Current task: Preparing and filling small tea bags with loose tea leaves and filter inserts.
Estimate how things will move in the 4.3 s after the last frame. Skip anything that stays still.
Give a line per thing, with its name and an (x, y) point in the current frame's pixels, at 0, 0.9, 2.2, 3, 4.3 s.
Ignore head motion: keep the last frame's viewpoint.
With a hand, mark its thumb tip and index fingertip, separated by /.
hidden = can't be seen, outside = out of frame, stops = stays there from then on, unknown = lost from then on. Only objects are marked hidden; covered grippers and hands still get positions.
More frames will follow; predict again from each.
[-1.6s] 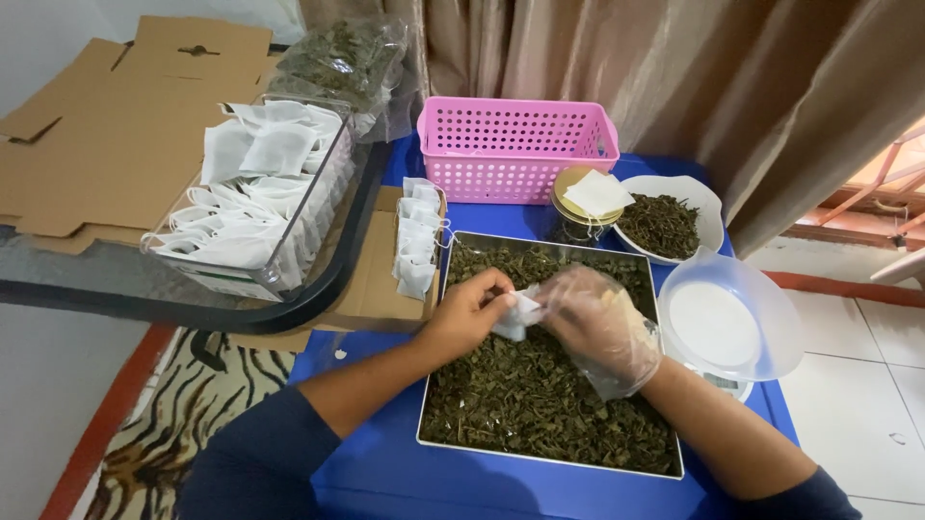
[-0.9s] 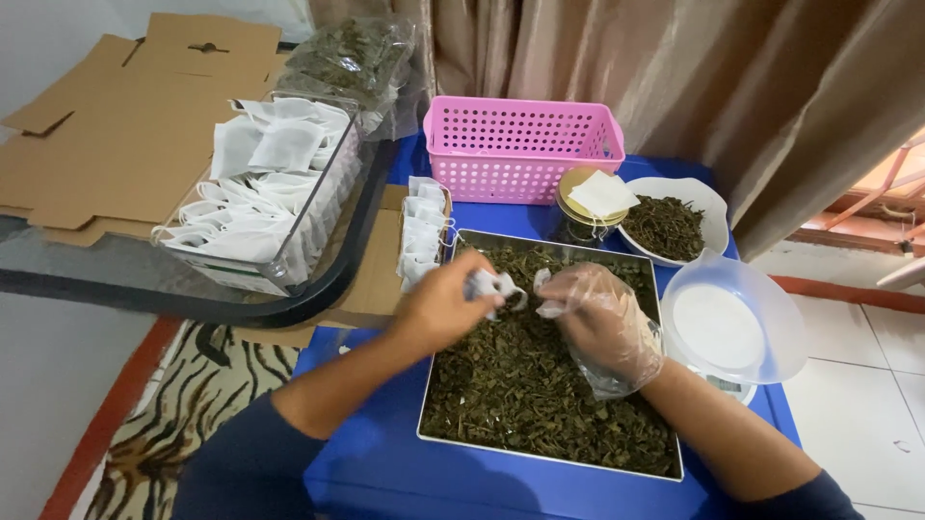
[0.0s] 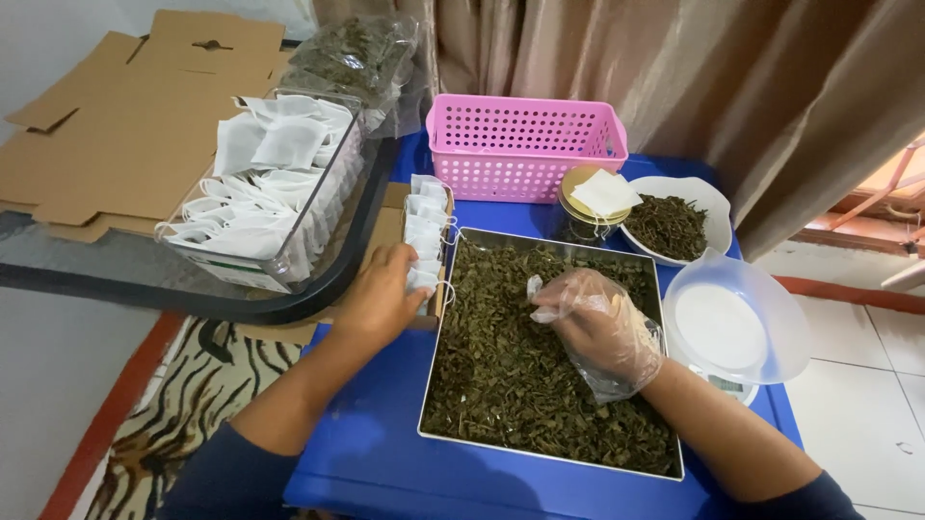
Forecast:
white drawstring tea bag: (607, 195) hidden (528, 307) (530, 311) (540, 299)
left hand: (423, 290)/(412, 258) (533, 353)/(545, 323) (537, 317)/(529, 297) (533, 293)/(531, 291) (538, 297)/(536, 291)
right hand: (544, 312)/(537, 301) (591, 213)/(605, 215) (538, 303)/(547, 306) (534, 299)/(550, 310) (539, 295)/(541, 293)

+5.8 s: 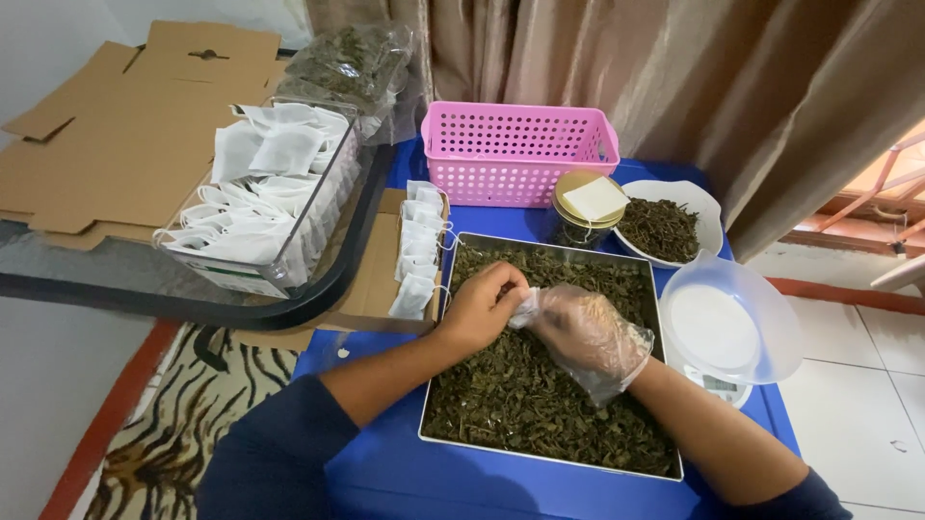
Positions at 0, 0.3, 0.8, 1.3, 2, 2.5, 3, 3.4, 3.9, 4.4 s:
white drawstring tea bag: (525, 308) (529, 300) (519, 278) (525, 290) (524, 303) (524, 292) (518, 294) (530, 277) (523, 274) (520, 275)
left hand: (524, 284)/(523, 290) (523, 291)/(525, 292) (507, 268)/(510, 267) (514, 283)/(516, 279) (523, 290)/(528, 287) (516, 280)/(524, 270) (512, 281)/(519, 279) (517, 287)/(518, 267) (511, 285)/(513, 267) (508, 272)/(509, 273)
right hand: (521, 324)/(540, 328) (522, 310)/(542, 323) (520, 344)/(530, 335) (546, 275)/(547, 265) (546, 289)/(541, 283) (539, 286)/(546, 282) (530, 304)/(543, 301) (537, 297)/(546, 295) (545, 293)/(540, 300) (520, 324)/(535, 322)

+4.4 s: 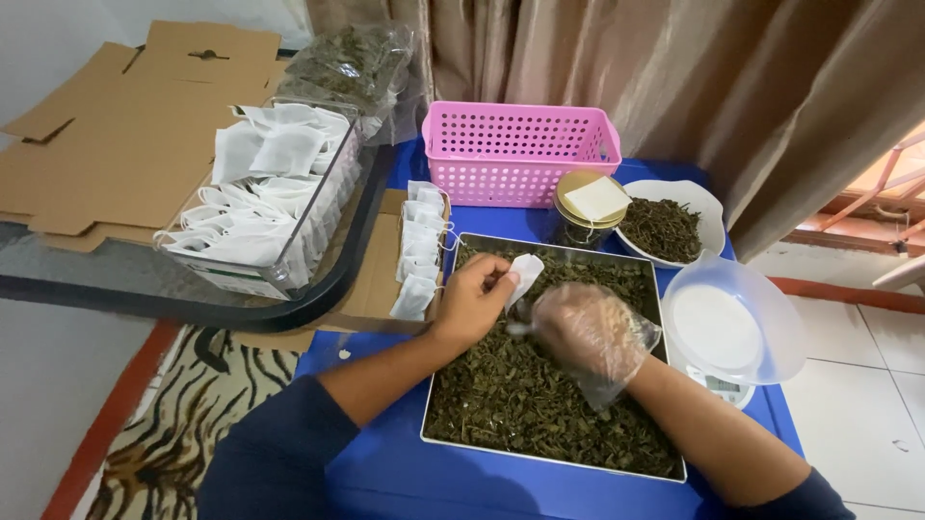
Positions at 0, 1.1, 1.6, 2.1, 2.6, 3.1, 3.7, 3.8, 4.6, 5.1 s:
white drawstring tea bag: (523, 276) (521, 277) (529, 287) (532, 290) (537, 290) (534, 303) (529, 301) (528, 299) (525, 295) (530, 303)
left hand: (511, 272)/(512, 274) (509, 277)/(511, 273) (522, 290)/(521, 288) (522, 290)/(523, 287) (525, 295)/(524, 290) (526, 301)/(529, 301) (520, 291)/(528, 292) (520, 289)/(526, 291) (517, 285)/(522, 283) (524, 293)/(531, 292)
right hand: (522, 324)/(538, 323) (526, 314)/(543, 306) (551, 269)/(548, 268) (554, 276)/(552, 257) (530, 289)/(546, 297) (531, 289)/(545, 289) (533, 286)/(551, 297) (519, 297)/(544, 301) (542, 282)/(560, 292) (531, 297)/(545, 293)

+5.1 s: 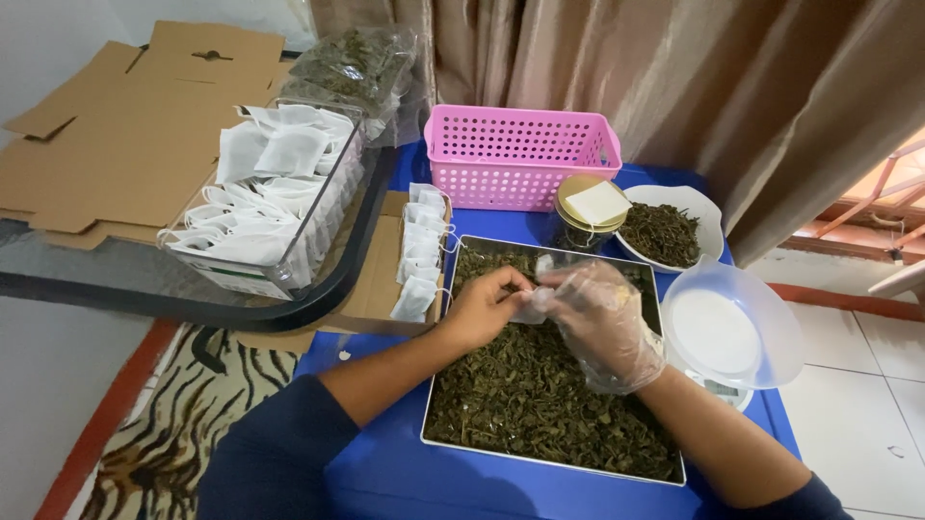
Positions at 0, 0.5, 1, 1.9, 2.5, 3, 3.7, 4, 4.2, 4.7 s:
white drawstring tea bag: (532, 306) (526, 295) (520, 280) (518, 278) (518, 279) (518, 278) (521, 284) (523, 289) (514, 300) (519, 298)
left hand: (526, 296)/(533, 295) (515, 283)/(520, 279) (501, 274)/(508, 273) (500, 273)/(506, 272) (499, 275)/(505, 272) (501, 271)/(506, 267) (510, 277)/(511, 279) (509, 280)/(514, 277) (514, 286)/(521, 285) (512, 286)/(519, 282)
right hand: (533, 300)/(547, 297) (545, 288)/(555, 273) (518, 307)/(534, 310) (531, 320)/(540, 321) (531, 326)/(542, 332) (538, 293)/(556, 321) (644, 175)/(665, 204) (600, 258)/(601, 275) (529, 292)/(540, 296) (530, 302)/(541, 299)

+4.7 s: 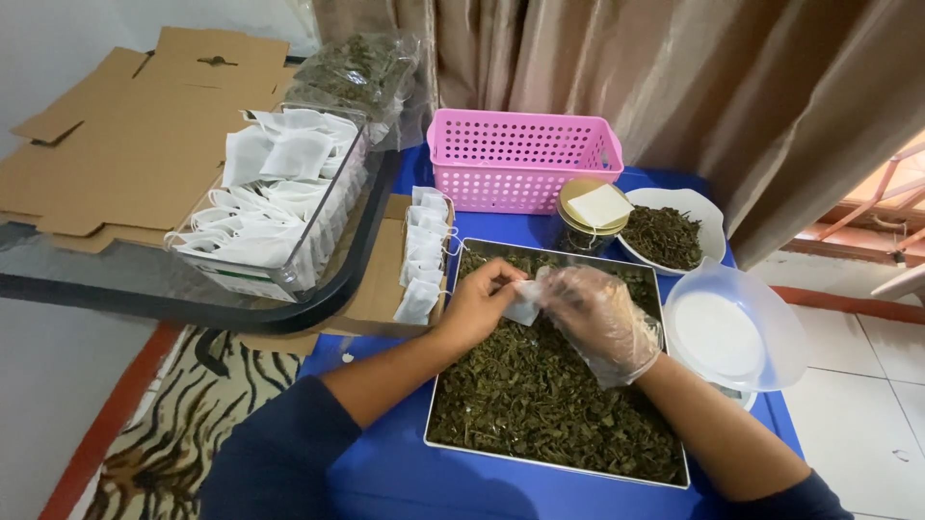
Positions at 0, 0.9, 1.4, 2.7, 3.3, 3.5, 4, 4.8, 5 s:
right hand: (534, 306)/(545, 303) (514, 357)/(532, 358) (519, 369)/(526, 369) (540, 286)/(554, 290) (543, 299)/(548, 305) (540, 298)/(539, 304) (540, 290)/(552, 299) (533, 294)/(555, 303) (531, 295)/(547, 299)

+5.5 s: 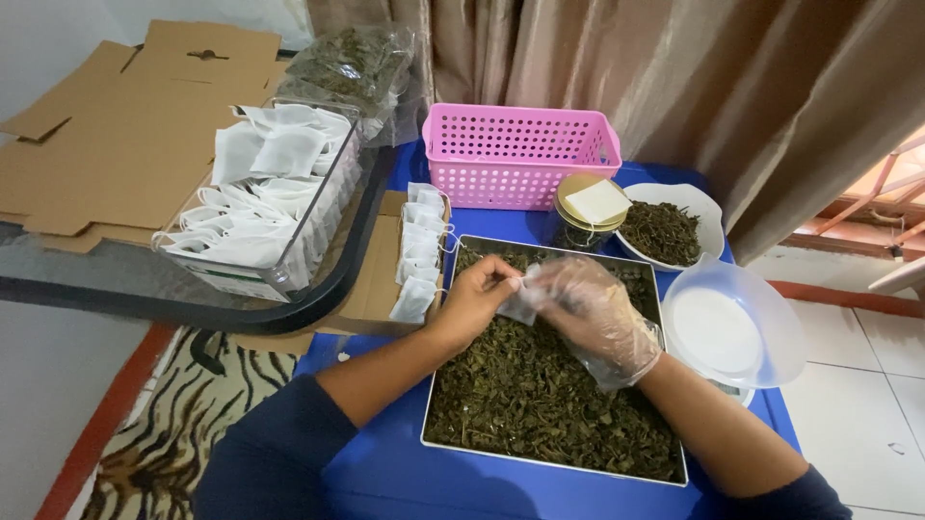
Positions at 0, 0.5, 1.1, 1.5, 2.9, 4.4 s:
left hand: (513, 286)/(519, 281) (525, 292)/(528, 290) (499, 272)/(503, 270) (501, 269)/(503, 267) (516, 284)/(519, 281) (516, 286)/(522, 282)
right hand: (519, 302)/(539, 301) (539, 298)/(551, 313) (532, 327)/(552, 323) (549, 279)/(559, 280) (526, 287)/(545, 282) (528, 305)/(549, 309)

